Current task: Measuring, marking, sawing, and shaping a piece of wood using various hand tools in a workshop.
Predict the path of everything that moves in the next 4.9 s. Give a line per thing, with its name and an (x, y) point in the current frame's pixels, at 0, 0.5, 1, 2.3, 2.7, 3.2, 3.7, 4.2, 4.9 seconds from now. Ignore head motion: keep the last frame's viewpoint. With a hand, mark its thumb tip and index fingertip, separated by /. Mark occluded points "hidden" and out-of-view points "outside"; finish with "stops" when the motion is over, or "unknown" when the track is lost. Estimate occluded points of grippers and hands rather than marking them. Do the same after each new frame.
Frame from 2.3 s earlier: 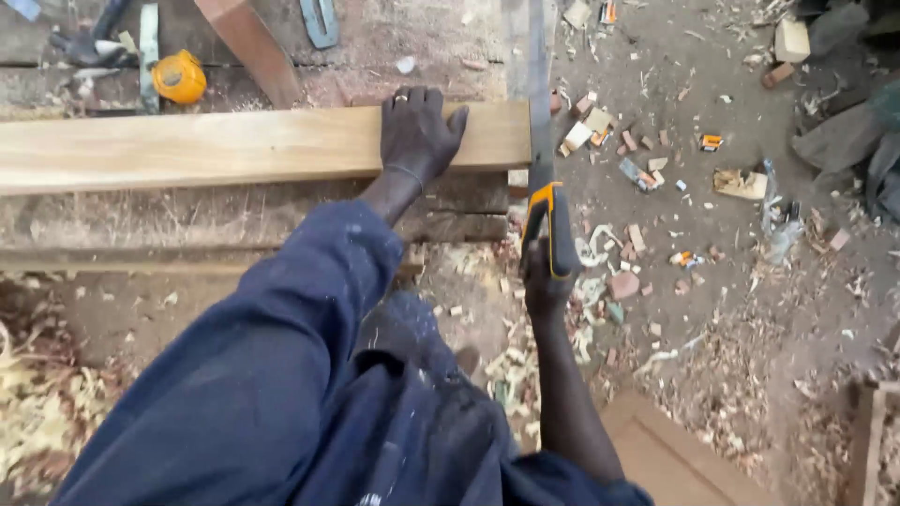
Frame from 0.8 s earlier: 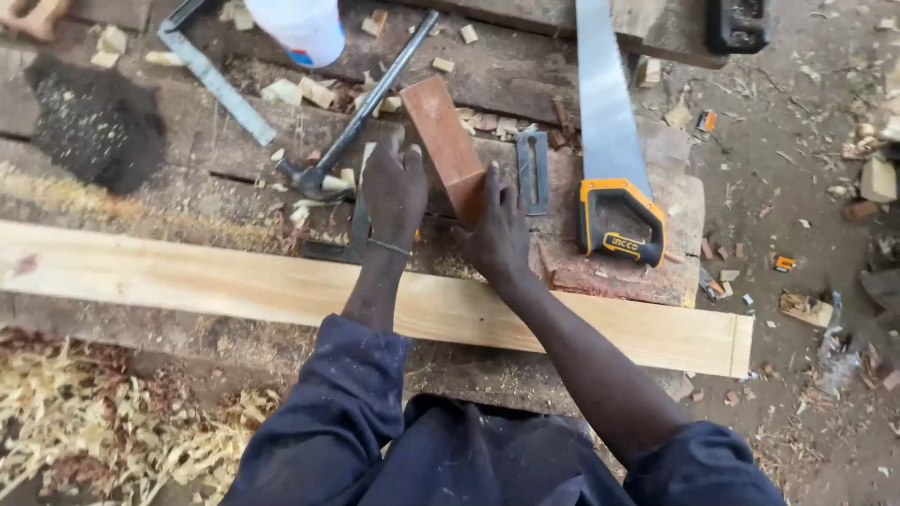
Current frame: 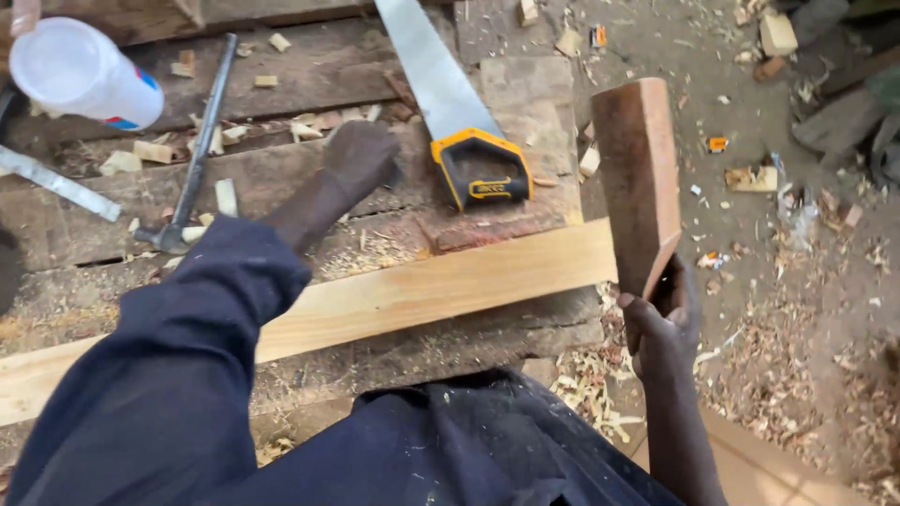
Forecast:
reddish wooden mallet block: (640, 190) (802, 234) (790, 286) (730, 308) (762, 309) (806, 310) (790, 295) (781, 309) (783, 319)
slotted metal plane blade: (391, 171) (498, 171) (668, 171) (726, 212) (723, 218) (718, 226) (718, 227) (751, 215) (739, 241)
left hand: (386, 160)/(383, 156) (369, 159)/(376, 134) (669, 164)/(656, 158) (729, 218)/(707, 225) (725, 223)/(704, 227) (722, 233)/(700, 235) (713, 235)/(706, 237) (759, 216)/(743, 222) (753, 243)/(732, 249)
right hand: (619, 286)/(653, 241) (739, 338)/(771, 290) (731, 361)/(721, 328) (691, 360)/(688, 351) (753, 344)/(738, 336) (771, 359)/(780, 363) (752, 342)/(746, 333) (746, 356)/(742, 349) (714, 442)/(725, 433)

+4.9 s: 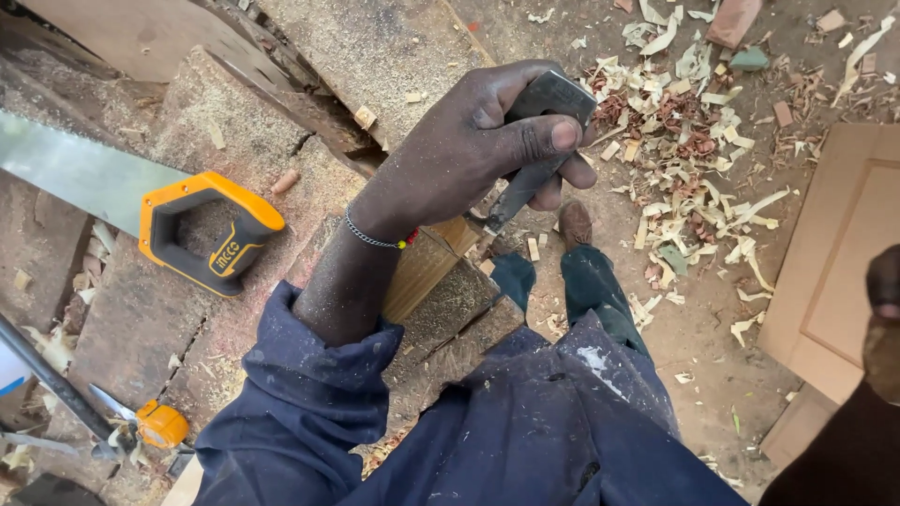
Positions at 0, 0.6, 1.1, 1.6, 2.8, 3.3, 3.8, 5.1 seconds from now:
reddish wooden mallet block: (818, 147) (830, 162) (721, 145) (754, 123) (812, 308) (675, 178) (683, 168) (199, 286)
slotted metal plane blade: (540, 148) (386, 95) (483, 108) (492, 117) (503, 134) (486, 164) (489, 145) (172, 347)
left hand: (576, 128)/(575, 131) (391, 45)/(396, 61) (504, 81)/(507, 79) (512, 96)/(521, 94) (518, 127)/(538, 116) (508, 141)/(534, 125) (513, 144)/(529, 130) (157, 445)/(138, 489)
right hand: (855, 262)/(874, 237) (782, 283)/(773, 227) (702, 277)/(710, 234) (723, 260)/(738, 210) (805, 283)/(792, 289) (667, 334)/(695, 315) (684, 348)/(712, 279) (235, 351)/(213, 307)

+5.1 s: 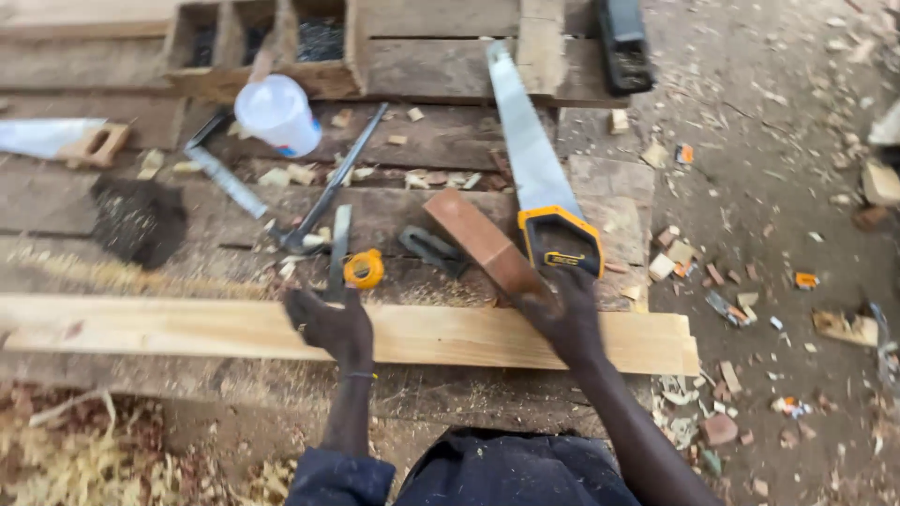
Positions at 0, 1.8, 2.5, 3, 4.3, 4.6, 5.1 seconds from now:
hand saw with orange and black handle: (536, 171) (536, 171) (536, 171) (544, 165) (705, 480) outside (710, 493)
long pale wooden plank: (302, 332) (389, 394) (335, 331) (345, 339) (407, 332) stops
left hand: (356, 277)/(294, 282) (346, 393)/(295, 424) (301, 298)/(246, 309) (591, 375)/(618, 327) (641, 311)/(618, 310) (636, 302)/(614, 308) (640, 303)/(616, 315)

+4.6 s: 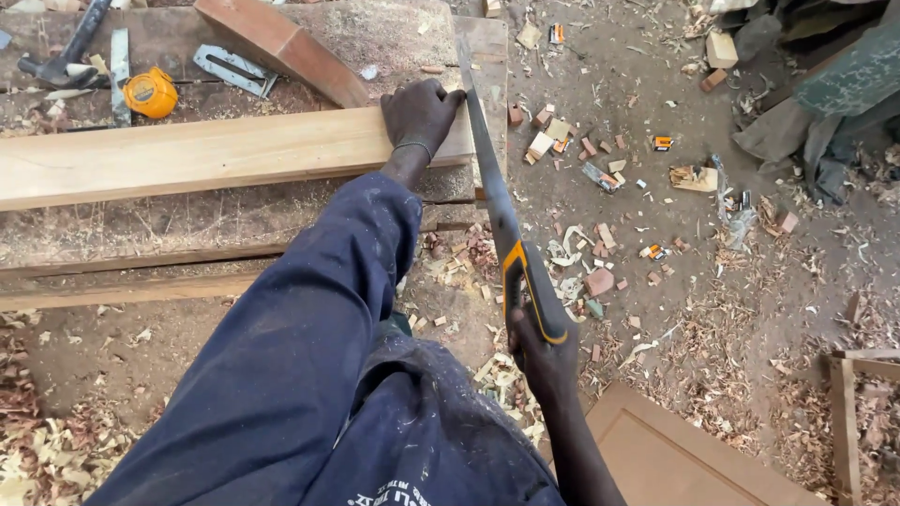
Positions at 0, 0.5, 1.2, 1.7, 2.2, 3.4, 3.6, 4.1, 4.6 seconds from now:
hand saw with orange and black handle: (501, 211) (501, 200) (512, 243) (514, 247) (513, 243) (499, 131) (504, 112) (541, 235) (537, 255)
left hand: (462, 89)/(447, 106) (464, 87)/(448, 110) (468, 89)/(450, 107) (472, 90)/(453, 106) (468, 90)/(452, 109) (438, 176)/(435, 109) (448, 170)/(445, 102) stops
right hand: (514, 311)/(513, 327) (518, 296)/(515, 314) (525, 328)/(527, 365) (527, 340)/(527, 360) (530, 334)/(533, 345) (510, 213)/(500, 241) (518, 204)/(506, 230) (567, 329)/(566, 354) (565, 356)/(570, 386)

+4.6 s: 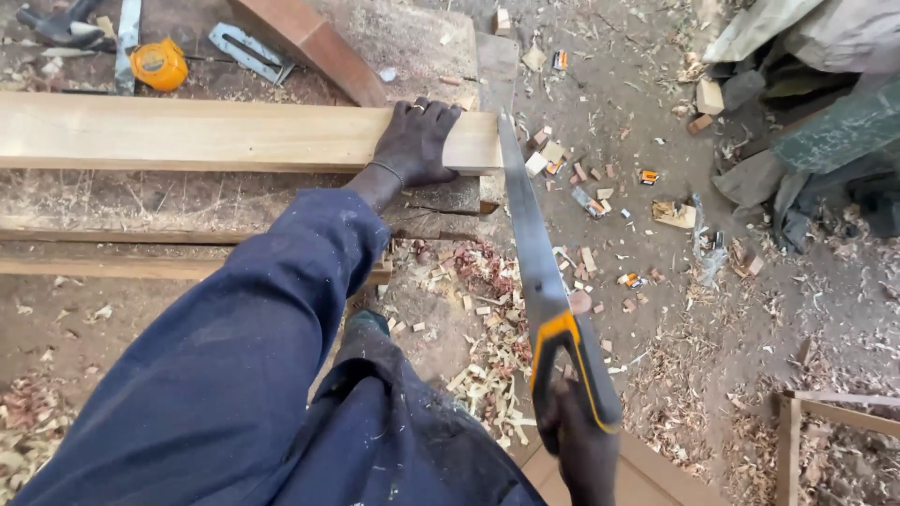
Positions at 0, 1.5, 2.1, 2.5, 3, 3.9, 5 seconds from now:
hand saw with orange and black handle: (540, 274) (514, 137) (513, 121) (510, 162) (516, 250) (517, 150) (523, 172)
right hand: (557, 374)/(560, 404) (524, 215)/(524, 242) (512, 194)/(517, 204) (522, 239)/(520, 229) (522, 336)/(528, 339) (519, 236)/(515, 266) (524, 249)/(519, 279)

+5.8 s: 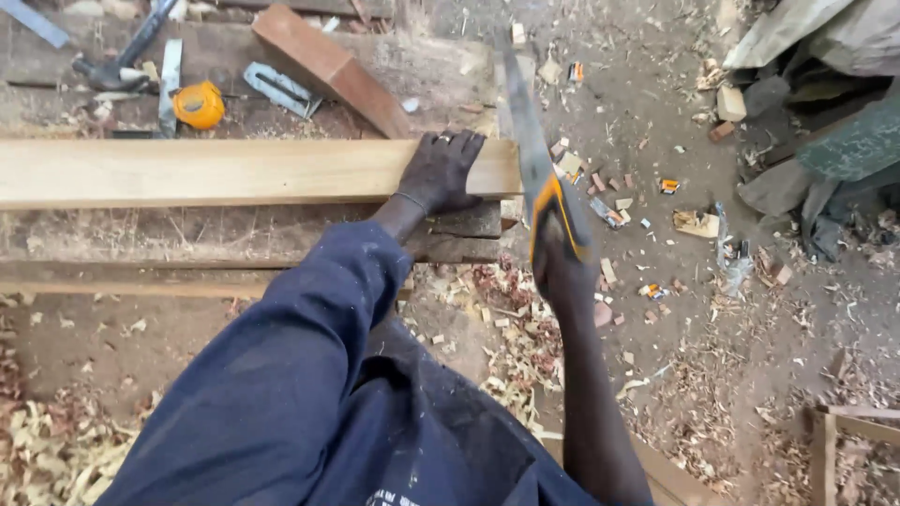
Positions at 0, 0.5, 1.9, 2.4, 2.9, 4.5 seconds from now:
hand saw with orange and black handle: (534, 162) (531, 117) (383, 25) stops
long pale wooden plank: (260, 171) (251, 173) (319, 150) stops
reddish wooden mallet block: (332, 70) (332, 70) (365, 72) (599, 156) (704, 192) (593, 233)
slotted metal plane blade: (281, 89) (281, 89) (288, 82) (270, 70) (328, 45) (565, 157)
left hand: (478, 203)/(480, 140) (479, 207)/(481, 147) (272, 68)/(243, 54) (273, 93)/(236, 57) (327, 43)/(324, 39) (584, 161)/(584, 158)
right hand: (543, 246)/(540, 269) (558, 168)/(557, 187) (396, 127)/(421, 93) (573, 234)/(615, 207) (604, 264)/(618, 247) (592, 288)/(606, 272)

